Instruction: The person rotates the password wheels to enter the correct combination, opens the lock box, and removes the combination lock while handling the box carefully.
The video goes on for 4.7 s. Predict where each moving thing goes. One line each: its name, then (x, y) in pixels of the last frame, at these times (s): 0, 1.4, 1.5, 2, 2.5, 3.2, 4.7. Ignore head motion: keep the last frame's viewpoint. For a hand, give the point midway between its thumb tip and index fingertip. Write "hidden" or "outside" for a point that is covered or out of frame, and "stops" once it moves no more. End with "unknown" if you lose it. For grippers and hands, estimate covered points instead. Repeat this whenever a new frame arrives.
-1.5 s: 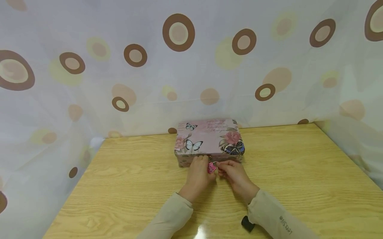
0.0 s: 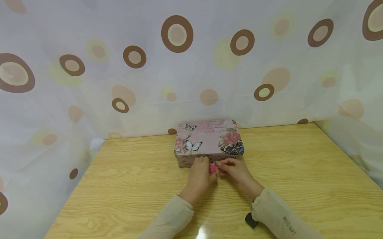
pink combination padlock: (214, 169) (219, 173) (221, 174) (238, 176) (250, 174) (257, 170) hidden
left hand: (215, 167) (221, 172) (224, 173) (239, 176) (250, 173) (256, 172) unknown
right hand: (221, 162) (226, 169) (229, 170) (245, 171) (257, 170) (264, 166) unknown

